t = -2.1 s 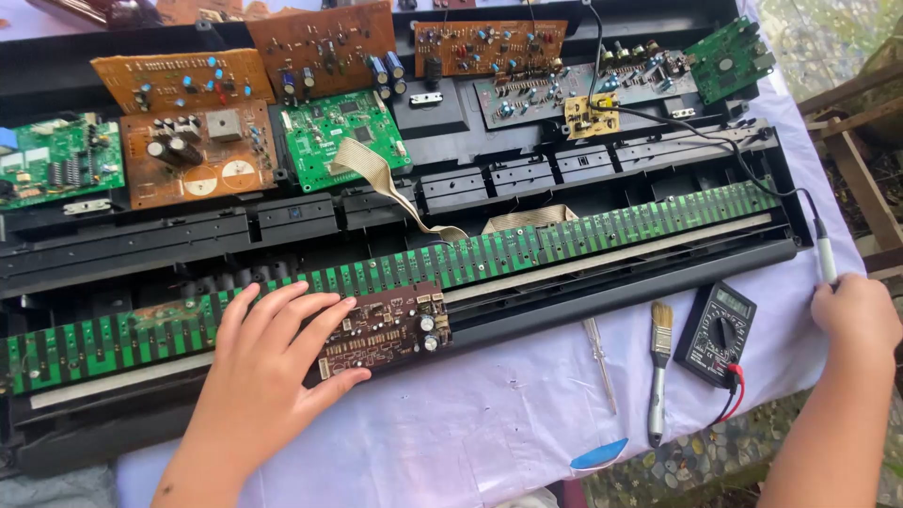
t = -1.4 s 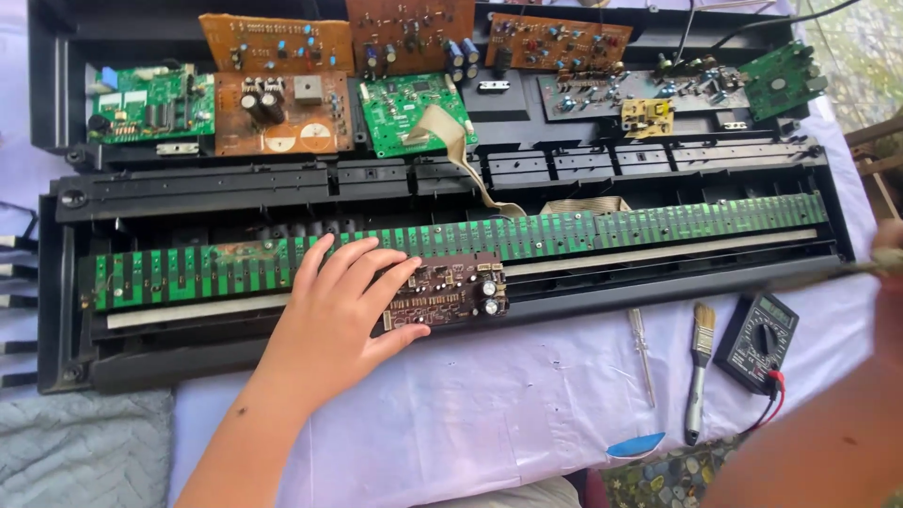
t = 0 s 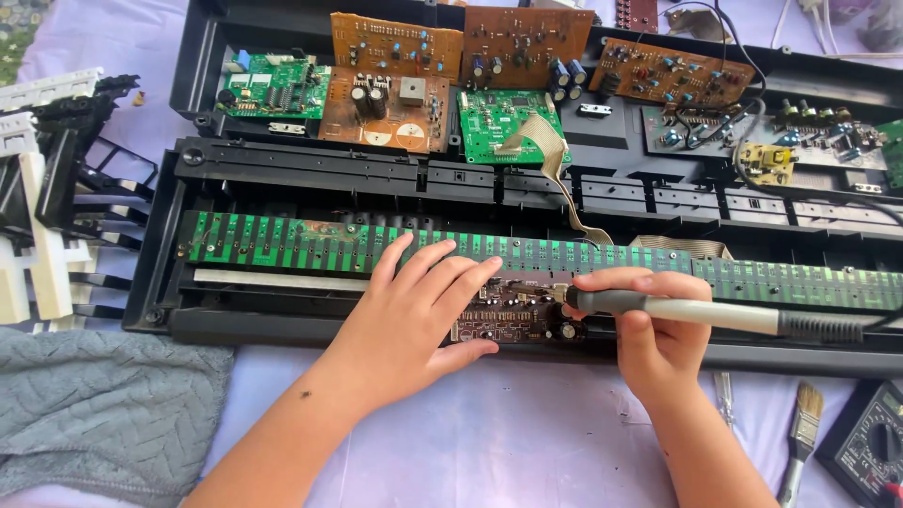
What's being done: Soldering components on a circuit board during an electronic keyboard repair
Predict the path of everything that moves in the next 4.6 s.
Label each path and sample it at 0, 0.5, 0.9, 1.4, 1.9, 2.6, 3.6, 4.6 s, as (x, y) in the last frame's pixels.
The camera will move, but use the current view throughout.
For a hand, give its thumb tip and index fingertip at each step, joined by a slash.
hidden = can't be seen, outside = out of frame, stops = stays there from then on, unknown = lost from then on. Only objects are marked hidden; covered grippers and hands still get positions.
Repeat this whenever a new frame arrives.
grey and white soldering iron: (652, 306) (646, 312) (634, 319) (629, 318) (634, 311) (634, 312) (649, 337) (650, 341)
dark brown circuit board: (516, 312) (517, 309) (515, 305) (512, 309) (514, 304) (513, 294) (528, 312) (526, 309)
left hand: (493, 349)/(494, 262) (512, 350)/(498, 269) (502, 346)/(494, 266) (504, 344)/(489, 267) (502, 334)/(493, 252) (481, 315)/(471, 283) (517, 353)/(511, 270) (513, 354)/(509, 275)
right hand: (639, 317)/(644, 292) (635, 319)/(629, 300) (620, 324)/(614, 306) (594, 315)/(612, 295) (593, 308)/(618, 282) (594, 309)/(620, 285) (613, 326)/(645, 304) (616, 330)/(648, 308)

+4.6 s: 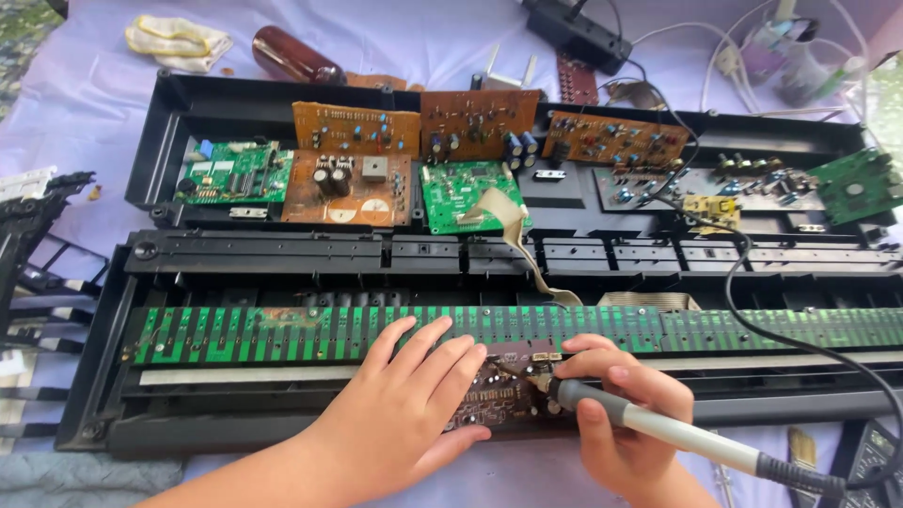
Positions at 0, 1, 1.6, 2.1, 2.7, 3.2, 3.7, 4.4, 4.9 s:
grey and white soldering iron: (628, 415) (630, 417) (612, 416) (603, 416) (605, 415) (604, 413) (603, 419) (613, 399) (633, 386)
dark brown circuit board: (499, 385) (496, 389) (488, 389) stops
left hand: (490, 438)/(478, 351) (487, 439)/(476, 354) (487, 438)/(473, 356) (487, 437)/(472, 354) (466, 369)/(477, 363) (459, 366)/(470, 370) (457, 362)/(468, 371) (416, 341)/(452, 348) (406, 357)/(441, 374)
right hand: (592, 405)/(620, 379) (592, 405)/(619, 380) (574, 413)/(593, 381) (564, 416)/(586, 384) (567, 409)/(585, 376) (563, 404)/(590, 391) (560, 408)/(593, 403) (575, 395)/(606, 369) (604, 369)/(631, 356)

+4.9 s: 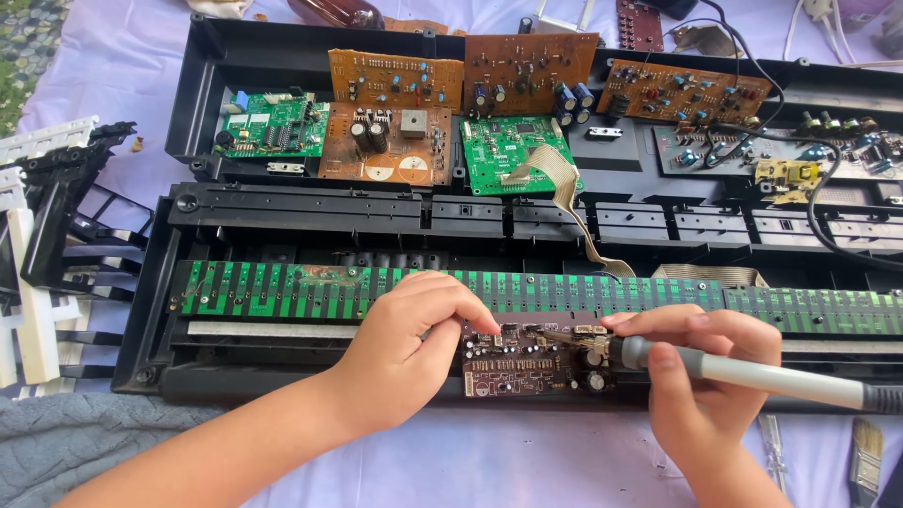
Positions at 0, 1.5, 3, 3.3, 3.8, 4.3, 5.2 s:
grey and white soldering iron: (700, 364) (660, 405) (701, 399) (706, 398) (722, 415) (714, 399) (719, 375)
left hand: (449, 320)/(487, 339) (526, 405)/(496, 325) (525, 403)/(492, 323) (525, 400)/(494, 321) (524, 400)/(494, 324) stops
right hand: (667, 344)/(700, 332) (611, 415)/(606, 388) (659, 375)/(666, 357) (665, 362)/(667, 358) (687, 383)/(702, 370) (677, 368)/(692, 352) (684, 394)/(701, 326)

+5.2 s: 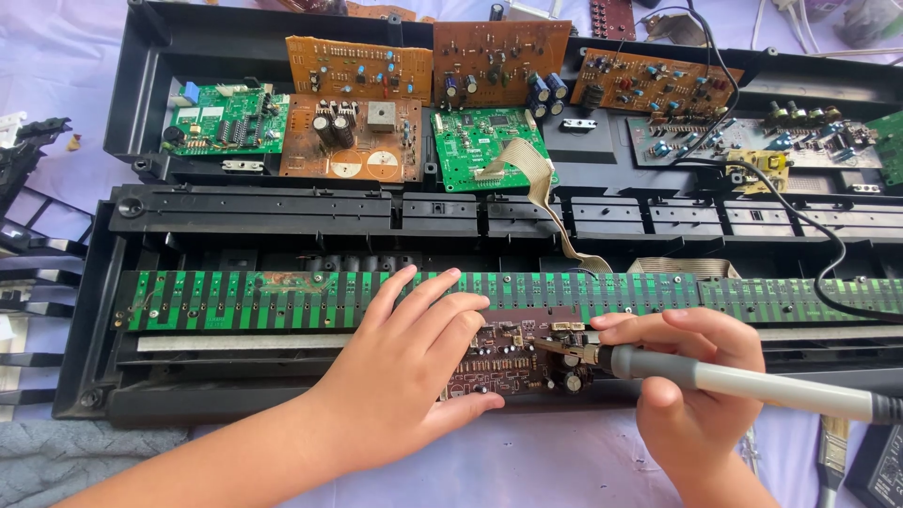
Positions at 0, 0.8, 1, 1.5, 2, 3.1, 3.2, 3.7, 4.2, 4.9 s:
grey and white soldering iron: (696, 375) (744, 428) (733, 423) (725, 401) (718, 402) (742, 410) (744, 408) (772, 411) (779, 425) (788, 438)
left hand: (500, 404)/(476, 328) (500, 392)/(491, 334) (499, 391)/(493, 334) (497, 386)/(497, 309) (498, 388)/(500, 304) (498, 388)/(499, 304) (500, 389)/(496, 314) (500, 399)/(488, 345) stops
right hand: (662, 397)/(677, 325) (740, 464)/(741, 377) (719, 459)/(729, 373) (711, 419)/(716, 356) (698, 418)/(705, 356) (725, 424)/(732, 365) (731, 421)/(737, 362) (768, 430)/(765, 363) (760, 441)/(778, 385) (783, 462)/(788, 396)

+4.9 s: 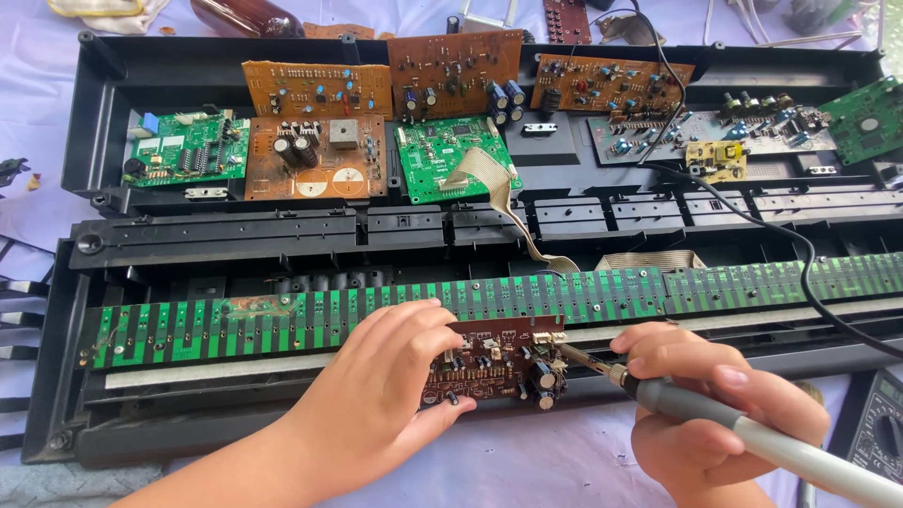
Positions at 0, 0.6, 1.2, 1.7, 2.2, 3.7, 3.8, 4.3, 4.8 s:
grey and white soldering iron: (735, 425) (725, 416) (745, 422) (740, 424) (737, 426) (710, 421) (714, 422) (718, 429) (669, 477)
right hand: (730, 448)/(735, 383) (705, 435)/(726, 376) (734, 436)/(746, 382) (728, 435)/(741, 385) (718, 434)/(734, 393) (687, 433)/(707, 386) (693, 433)/(710, 389) (701, 439)/(715, 398) (619, 438)/(613, 393)

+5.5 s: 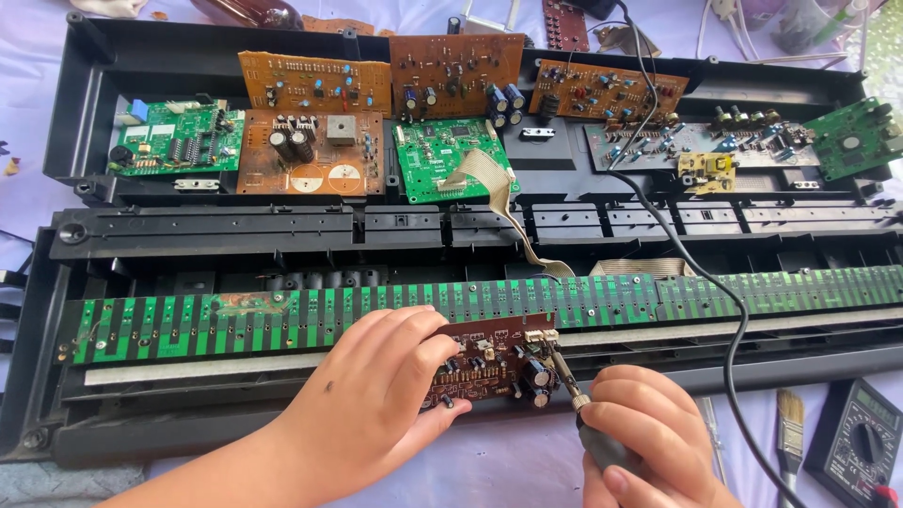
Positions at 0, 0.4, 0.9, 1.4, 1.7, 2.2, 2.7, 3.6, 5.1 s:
grey and white soldering iron: (632, 485) (630, 488) (673, 485) (726, 438) (726, 437) (734, 428) (748, 423) (726, 432) (684, 461)
right hand: (587, 478)/(612, 472) (608, 475)/(589, 416) (613, 455)/(642, 420) (704, 439)/(726, 408) (703, 439)/(721, 407) (718, 429)/(733, 393) (740, 422)/(746, 382) (707, 444)/(717, 400) (658, 478)/(674, 423)

